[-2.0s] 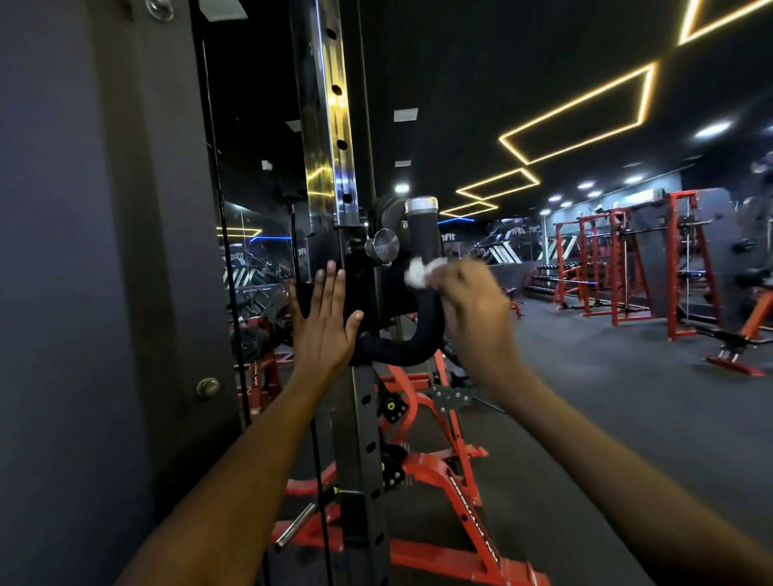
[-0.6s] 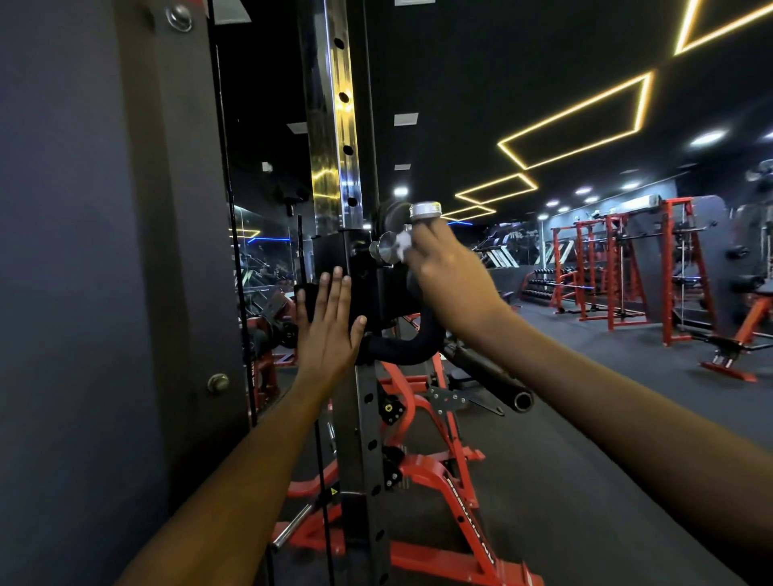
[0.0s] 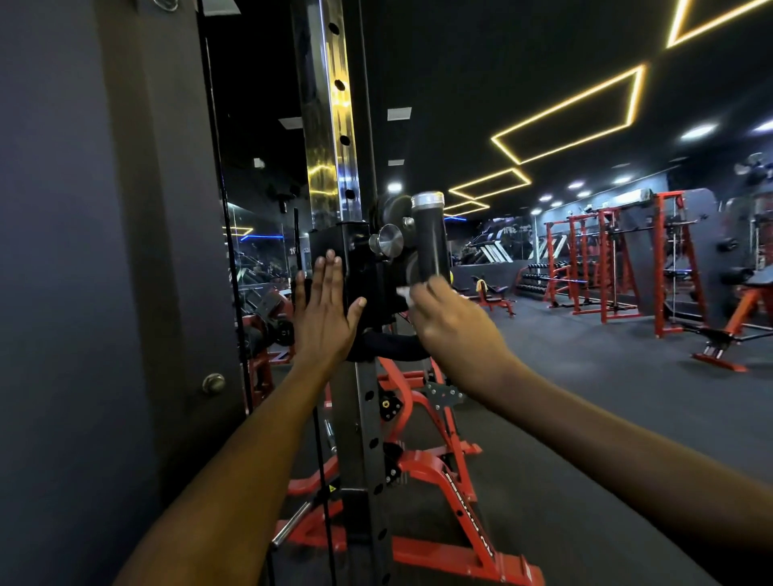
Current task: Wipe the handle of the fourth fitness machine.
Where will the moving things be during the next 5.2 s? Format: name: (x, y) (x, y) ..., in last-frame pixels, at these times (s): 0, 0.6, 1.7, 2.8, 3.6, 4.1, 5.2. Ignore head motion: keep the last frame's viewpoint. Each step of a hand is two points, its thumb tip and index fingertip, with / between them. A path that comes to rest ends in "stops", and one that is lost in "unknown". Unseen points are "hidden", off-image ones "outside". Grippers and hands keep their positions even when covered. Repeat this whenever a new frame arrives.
white wipe: (406, 294) (408, 307) (375, 324) (414, 372) (435, 328) (414, 328) hidden
left hand: (360, 295)/(330, 257) (359, 298)/(330, 259) (351, 301)/(332, 260) (351, 301)/(331, 263) (353, 302)/(333, 263) (352, 302)/(330, 265) (344, 305)/(328, 266)
right hand: (422, 324)/(422, 326) (406, 363)/(405, 346) (396, 349)/(381, 335) (415, 369)/(412, 353) (448, 341)/(438, 331) (439, 355)/(426, 350) (382, 328)/(371, 324)

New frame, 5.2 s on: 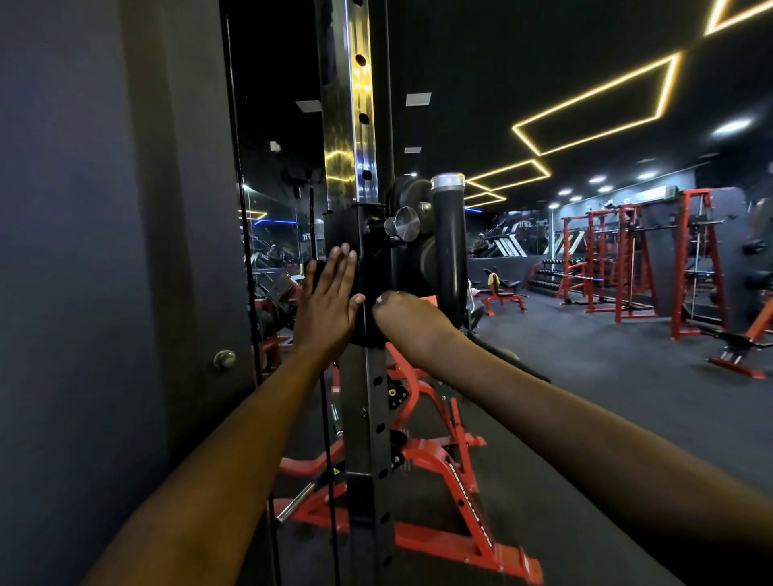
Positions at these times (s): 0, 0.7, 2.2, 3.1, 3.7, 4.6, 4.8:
white wipe: hidden hidden hidden (393, 354) (487, 338) outside outside
left hand: (356, 290)/(342, 250) (358, 292)/(344, 251) (357, 292)/(344, 250) (358, 292)/(345, 251) (364, 302)/(347, 269) outside outside
right hand: (394, 314)/(384, 309) (400, 363)/(389, 356) (398, 327)/(396, 324) (396, 351)/(388, 340) (494, 329)/(485, 324) outside outside

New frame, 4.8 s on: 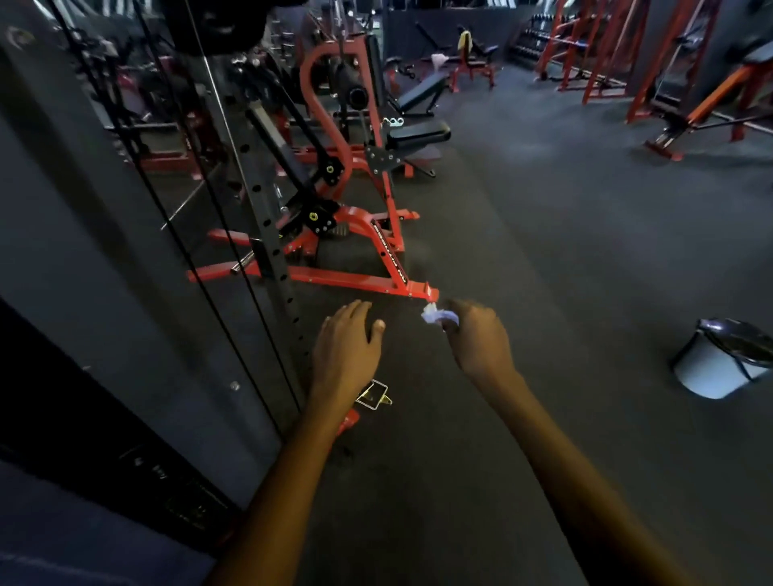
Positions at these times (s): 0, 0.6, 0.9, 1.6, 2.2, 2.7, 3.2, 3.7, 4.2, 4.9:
white wipe: (437, 315) (472, 254) (458, 207) (392, 97) (345, 84) (335, 70) (328, 74) (316, 67) (324, 86) (338, 101)
black straight cable bar: (348, 85) (348, 85) (348, 85) (348, 85) (357, 68) (346, 69) (335, 74) (337, 76) (347, 75) (356, 71)
left hand: (382, 317)/(369, 297) (451, 269)/(430, 255) (441, 223)/(420, 214) (405, 117)/(372, 105) (352, 111)/(332, 85) (338, 95)/(305, 70) (311, 101)/(276, 76) (311, 92)/(268, 71) (339, 111)/(300, 107) (356, 135)/(325, 124)
right hand: (443, 316)/(445, 320) (475, 250)/(471, 252) (464, 202)/(458, 205) (396, 104)/(391, 92) (359, 103)/(346, 84) (347, 97)/(336, 69) (340, 92)/(326, 68) (327, 92)/(316, 61) (345, 103)/(327, 89) (357, 116)/(340, 103)

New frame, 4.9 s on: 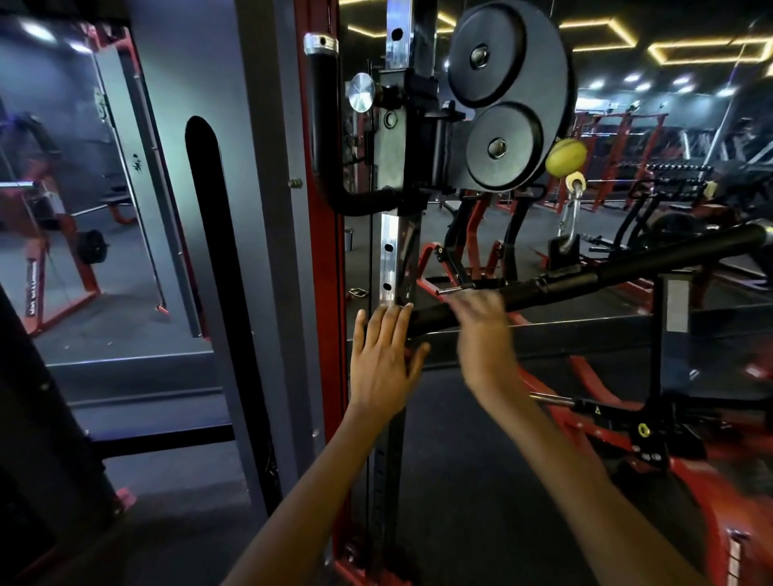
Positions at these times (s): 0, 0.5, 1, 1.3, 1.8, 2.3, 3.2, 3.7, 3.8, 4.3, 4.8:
white wipe: (445, 295) (432, 310) (462, 295) (419, 314) (411, 336) (409, 373) (399, 369) (433, 354) (457, 327) (413, 334) (375, 336)
black straight cable bar: (568, 283) (556, 289) (537, 291) (535, 292) (529, 294) (523, 293) (524, 294) (528, 295) (528, 295) (535, 294) (559, 290)
left hand: (425, 340)/(405, 306) (405, 355)/(386, 320) (382, 360)/(363, 321) (377, 373)/(352, 330) (367, 379)/(347, 339) (360, 381)/(341, 344) (359, 391)/(339, 347) (360, 391)/(343, 348) (362, 389)/(343, 348) (362, 386)/(342, 347) (374, 381)/(353, 348)
right hand: (469, 325)/(457, 300) (467, 338)/(446, 310) (488, 334)/(469, 300) (437, 349)/(420, 320) (422, 374)/(408, 347) (419, 361)/(423, 355) (399, 371)/(404, 355) (443, 351)/(449, 339) (457, 333)/(459, 318) (406, 359)/(399, 335) (384, 377)/(369, 355)

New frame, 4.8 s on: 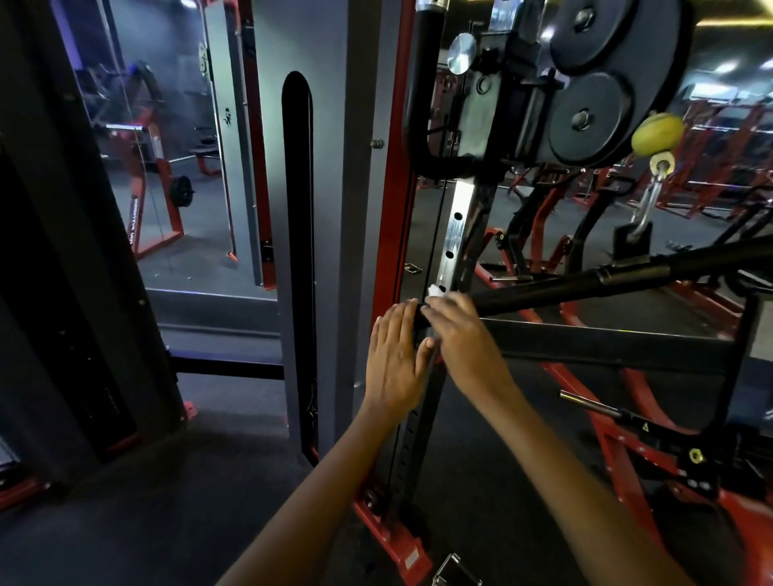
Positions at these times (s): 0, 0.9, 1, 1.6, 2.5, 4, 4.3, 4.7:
white wipe: (436, 292) (550, 260) (565, 263) (573, 275) (646, 265) (672, 261) (608, 261) (634, 259)
black straight cable bar: (633, 275) (653, 263) (648, 261) (639, 277) (568, 278) (548, 273) stops
left hand: (431, 330)/(413, 301) (526, 296)/(496, 262) (517, 297)/(492, 263) (479, 316)/(462, 288) (532, 251)/(520, 255) (502, 272)/(503, 251) (506, 274)/(505, 254) (509, 273)/(509, 255)
right hand: (440, 330)/(428, 309) (556, 286)/(541, 264) (581, 279)/(565, 259) (582, 295)/(579, 274) (671, 291)/(662, 266) (672, 273)/(668, 257) (611, 276)/(605, 263) (622, 266)/(622, 269)

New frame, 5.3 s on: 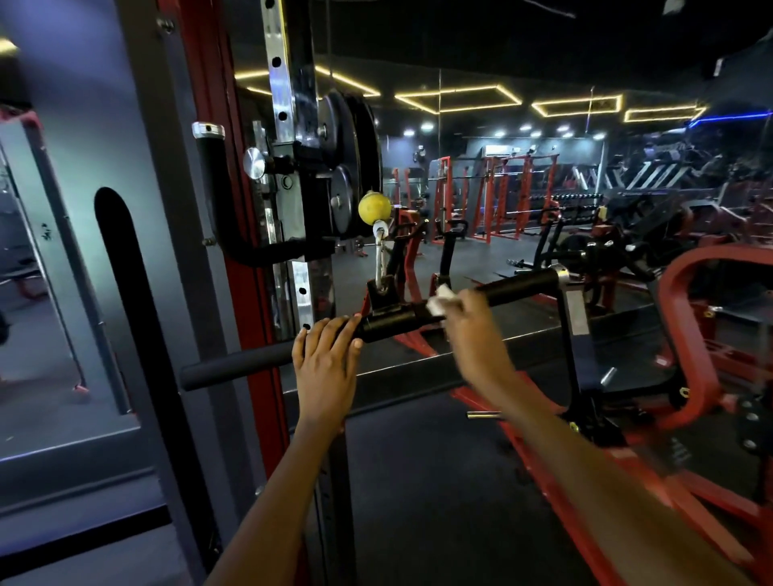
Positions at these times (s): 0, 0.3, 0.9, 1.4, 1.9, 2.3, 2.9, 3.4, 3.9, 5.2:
white wipe: (440, 301) (435, 298) (442, 291) (488, 283) (544, 277) (512, 269) (529, 277) (541, 283) (515, 274) (552, 290)
black straight cable bar: (388, 324) (391, 323) (393, 323) (398, 321) (397, 320) (398, 320) (409, 320) stops
left hand: (353, 335)/(351, 316) (358, 335)/(355, 316) (363, 337)/(357, 315) (367, 335)/(361, 314) (368, 338)/(361, 314) (371, 336)/(361, 314) (382, 336)/(370, 312) stops
right hand: (451, 296)/(453, 301) (421, 318)/(419, 302) (453, 309)/(440, 293) (510, 294)/(502, 283) (543, 275)/(534, 278) (515, 273)/(505, 272) (508, 286)/(507, 279) (527, 295)/(522, 284) (529, 282)/(521, 269) (552, 298)/(544, 295)

